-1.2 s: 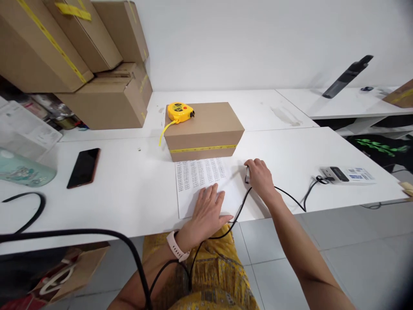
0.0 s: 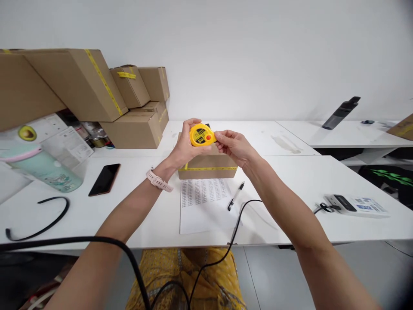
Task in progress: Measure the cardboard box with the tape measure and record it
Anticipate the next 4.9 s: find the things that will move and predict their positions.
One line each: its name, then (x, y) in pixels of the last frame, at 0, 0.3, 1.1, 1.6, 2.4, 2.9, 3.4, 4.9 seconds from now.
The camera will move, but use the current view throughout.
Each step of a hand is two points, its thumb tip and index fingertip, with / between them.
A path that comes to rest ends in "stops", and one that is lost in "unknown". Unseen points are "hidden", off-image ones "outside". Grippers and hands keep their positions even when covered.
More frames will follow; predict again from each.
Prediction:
yellow tape measure: (202, 135) (194, 134) (167, 138) (167, 136) (192, 193) (204, 200) (215, 171) (172, 154)
cardboard box with yellow tape stripe: (208, 158) (208, 158) (208, 158) (208, 158) (208, 158) (208, 158) (208, 158) (194, 157)
left hand: (213, 148)/(200, 123) (202, 144)/(192, 132) (175, 145)/(171, 134) unknown
right hand: (210, 133)/(215, 138) (232, 125)/(233, 122) (235, 143)/(236, 144) (234, 142)/(235, 146) (229, 128)/(226, 134) (210, 138)/(215, 140) unknown

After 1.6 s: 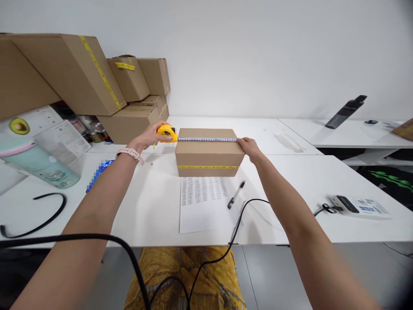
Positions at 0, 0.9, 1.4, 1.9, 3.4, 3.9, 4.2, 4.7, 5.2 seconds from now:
yellow tape measure: (167, 133) (193, 191) (204, 199) (217, 170) (173, 151) (150, 148) (148, 144) (157, 170) (208, 239)
cardboard box with yellow tape stripe: (209, 152) (209, 152) (209, 152) (209, 152) (196, 154) (187, 152) (191, 150) (202, 161) (200, 164)
right hand: (236, 140)/(238, 144) (233, 126)/(229, 131) (213, 135)/(218, 137) unknown

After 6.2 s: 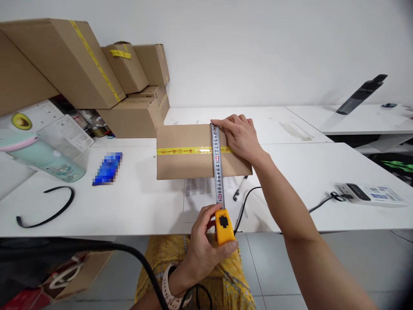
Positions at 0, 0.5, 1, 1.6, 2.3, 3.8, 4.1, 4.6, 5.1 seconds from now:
yellow tape measure: (224, 227) (224, 230) (222, 248) (215, 271) (155, 191) (201, 138) stops
cardboard box with yellow tape stripe: (203, 152) (203, 155) (203, 184) (203, 184) (205, 148) (210, 147) stops
pen with black cap: (240, 189) (240, 189) (240, 189) (240, 189) (240, 189) (280, 192) (257, 189) (256, 184) (255, 186)
left hand: (237, 243)/(222, 206) (236, 249)/(224, 208) (234, 276)/(229, 224) outside/(196, 218) (163, 208)/(139, 161) (218, 162)/(222, 157) (220, 194)/(223, 190) (220, 207)/(229, 194) (220, 207)/(229, 194)
right hand: (226, 124)/(211, 123) (230, 127)/(217, 119) (263, 144)/(268, 127) (258, 223)/(250, 215) (246, 168)/(248, 148) (258, 181)/(256, 184) (242, 179)/(236, 182) (232, 182)/(239, 189) (232, 183)/(238, 190)

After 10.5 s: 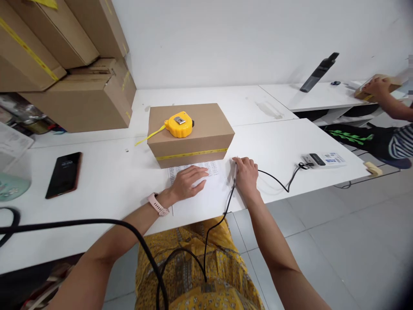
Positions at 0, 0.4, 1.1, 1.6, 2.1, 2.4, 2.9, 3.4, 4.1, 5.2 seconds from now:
yellow tape measure: (179, 124) (180, 122) (196, 164) (121, 124) (115, 124) (132, 122) (132, 124) (205, 204) (217, 193) (144, 148)
cardboard box with yellow tape stripe: (190, 135) (190, 135) (190, 135) (190, 135) (190, 135) (190, 135) (190, 135) (190, 135) (190, 135) (194, 120)
left hand: (204, 181)/(208, 177) (188, 133)/(177, 109) (212, 169)/(204, 152) (123, 118)/(123, 114) (120, 115)/(121, 119) (135, 114)/(139, 119) (137, 114)/(141, 120) (212, 207)/(210, 196) (223, 179)/(224, 186) (153, 143)/(150, 137)
right hand: (241, 168)/(233, 160) (245, 165)/(240, 156) (239, 150)/(212, 167) (237, 102)/(239, 114) (222, 117)/(224, 122) (220, 117)/(220, 125) (220, 116)/(223, 126) (201, 100)/(205, 106) (204, 107)/(200, 115) (218, 90)/(215, 97)

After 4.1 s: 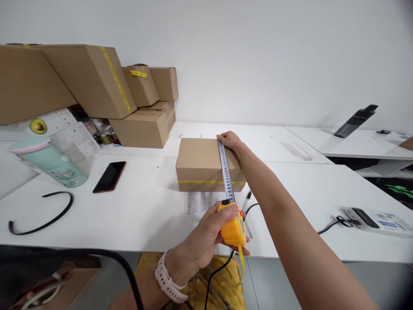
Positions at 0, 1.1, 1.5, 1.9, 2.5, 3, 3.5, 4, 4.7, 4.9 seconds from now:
yellow tape measure: (231, 224) (176, 167) (208, 217) (211, 225) (215, 228) (213, 228) (212, 230) (213, 231) (213, 273) (208, 260)
cardboard box with yellow tape stripe: (210, 164) (219, 150) (219, 147) (218, 147) (219, 147) (218, 146) (218, 155) (217, 162) stops
left hand: (239, 206)/(240, 215) (187, 164)/(184, 159) (217, 217)/(214, 206) (220, 224)/(216, 214) (224, 228)/(219, 219) (222, 228)/(218, 219) (220, 232)/(217, 220) (222, 238)/(220, 224) (225, 307)/(209, 231) (216, 283)/(202, 223)
right hand: (230, 141)/(225, 146) (243, 130)/(241, 134) (241, 129)/(234, 121) (238, 131)/(226, 123) (239, 131)/(226, 126) (239, 131)/(226, 127) (230, 140)/(231, 134) (248, 155)/(242, 146) (248, 228)/(240, 220) (234, 226)/(227, 223)

